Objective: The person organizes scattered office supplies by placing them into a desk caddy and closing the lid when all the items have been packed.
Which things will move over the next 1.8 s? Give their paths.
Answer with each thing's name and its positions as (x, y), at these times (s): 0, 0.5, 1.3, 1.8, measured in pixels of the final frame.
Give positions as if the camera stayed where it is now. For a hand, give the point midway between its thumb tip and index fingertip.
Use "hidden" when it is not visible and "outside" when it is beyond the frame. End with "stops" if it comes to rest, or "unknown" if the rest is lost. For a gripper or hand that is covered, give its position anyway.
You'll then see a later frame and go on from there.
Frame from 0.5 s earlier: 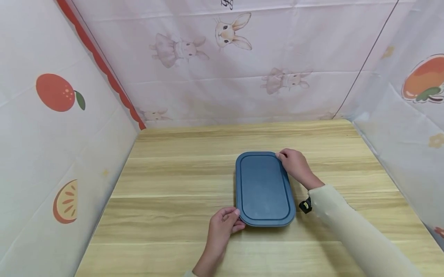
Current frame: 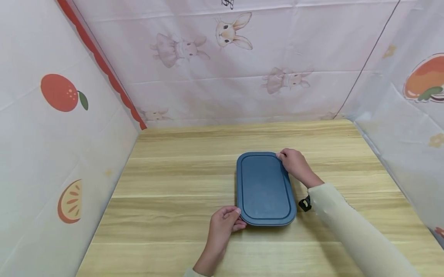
left hand: (238, 209) (235, 201) (261, 157) (260, 158)
right hand: (274, 157) (275, 153) (260, 194) (260, 195)

